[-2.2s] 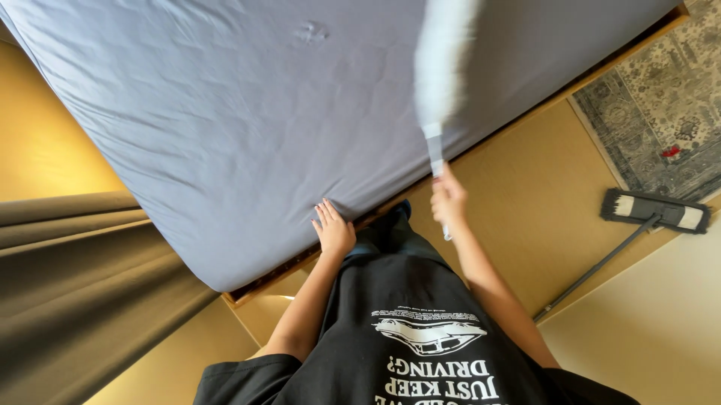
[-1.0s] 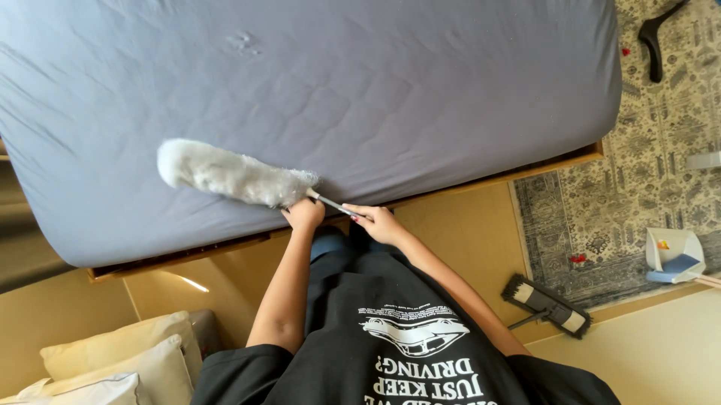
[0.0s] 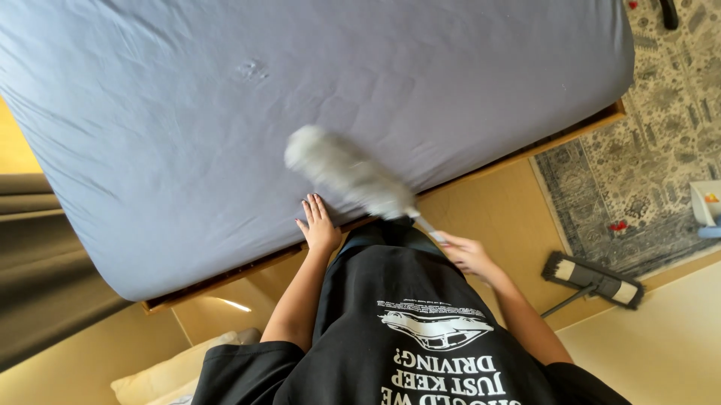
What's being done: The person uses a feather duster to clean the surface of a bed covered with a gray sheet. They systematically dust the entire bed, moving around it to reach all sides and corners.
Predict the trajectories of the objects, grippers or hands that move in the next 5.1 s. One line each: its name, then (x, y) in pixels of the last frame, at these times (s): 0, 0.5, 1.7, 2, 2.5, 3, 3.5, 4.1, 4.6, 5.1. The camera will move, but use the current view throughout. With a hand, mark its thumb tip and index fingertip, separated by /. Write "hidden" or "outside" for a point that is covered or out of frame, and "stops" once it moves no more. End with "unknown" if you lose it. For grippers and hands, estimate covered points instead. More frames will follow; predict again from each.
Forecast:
fluffy white feather duster: (372, 189) (569, 124) (461, 151) (625, 10) (548, 53) (591, 75) (645, 58) outside outside outside
left hand: (337, 229)/(313, 196) (332, 229)/(311, 194) (480, 180)/(461, 158) (487, 166)/(457, 147) (518, 126)/(486, 116) (605, 82)/(568, 93) (608, 94)/(575, 99) (591, 75)/(561, 92) (592, 15)/(557, 12) outside
right hand: (447, 249)/(439, 234) (513, 199)/(503, 201) (559, 177)/(546, 163) (655, 98)/(654, 83) (640, 102)/(633, 87) (717, 59)/(700, 59) outside outside outside outside

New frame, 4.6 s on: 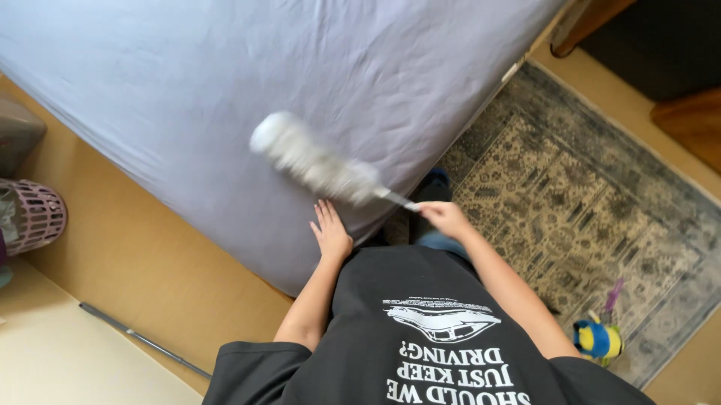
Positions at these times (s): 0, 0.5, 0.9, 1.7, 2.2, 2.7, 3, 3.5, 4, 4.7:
fluffy white feather duster: (344, 180) (521, 41) (475, 93) (360, 147) outside (423, 13) outside outside outside outside
left hand: (340, 232)/(325, 201) (377, 202)/(346, 187) (387, 189)/(354, 179) (398, 171)/(380, 156) (410, 152)/(377, 136) (432, 106)/(398, 93) (450, 87)/(414, 78) (466, 82)/(432, 69) (472, 76)/(448, 46) (499, 70)/(500, 35)
right hand: (423, 210)/(418, 204) (520, 137)/(514, 135) (547, 150)/(543, 144) (436, 135)/(430, 134) (499, 52)/(493, 48) (507, 42)/(500, 41) outside outside (518, 6)/(511, 5) (534, 7)/(527, 3)

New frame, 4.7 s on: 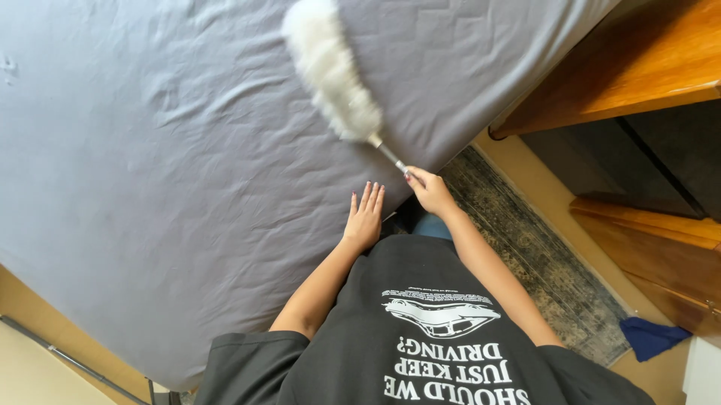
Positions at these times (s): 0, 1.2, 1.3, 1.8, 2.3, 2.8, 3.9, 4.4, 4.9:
fluffy white feather duster: (349, 104) outside outside (389, 50) outside outside outside outside outside
left hand: (378, 219)/(380, 188) (463, 126)/(445, 97) (464, 124)/(446, 95) (475, 120)/(445, 94) (475, 89)/(451, 61) (478, 42)/(454, 10) (490, 10)/outside (502, 20)/(451, 3) (502, 30)/(447, 12)
right hand: (408, 177)/(406, 167) (597, 62)/(598, 59) (626, 51)/(611, 57) (477, 71)/(462, 59) outside outside outside outside outside

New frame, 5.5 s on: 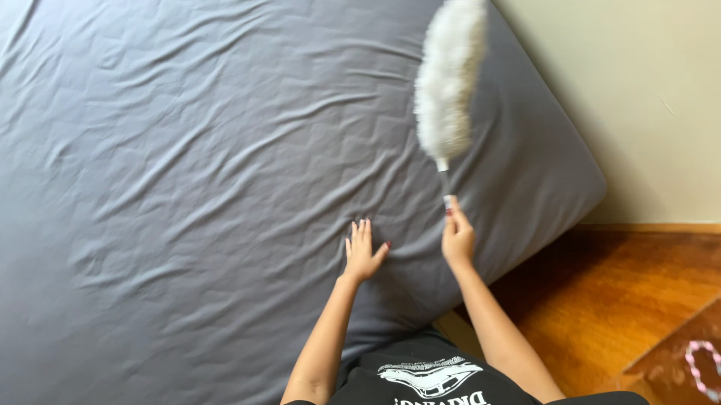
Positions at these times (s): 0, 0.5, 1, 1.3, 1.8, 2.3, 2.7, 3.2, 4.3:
fluffy white feather duster: (444, 118) (321, 232) (336, 330) (417, 380) outside outside outside (615, 396) outside
left hand: (389, 245)/(365, 220) (363, 317)/(373, 308) outside outside outside outside outside outside outside
right hand: (450, 213)/(454, 197) (370, 336)/(364, 343) outside outside outside outside outside outside outside

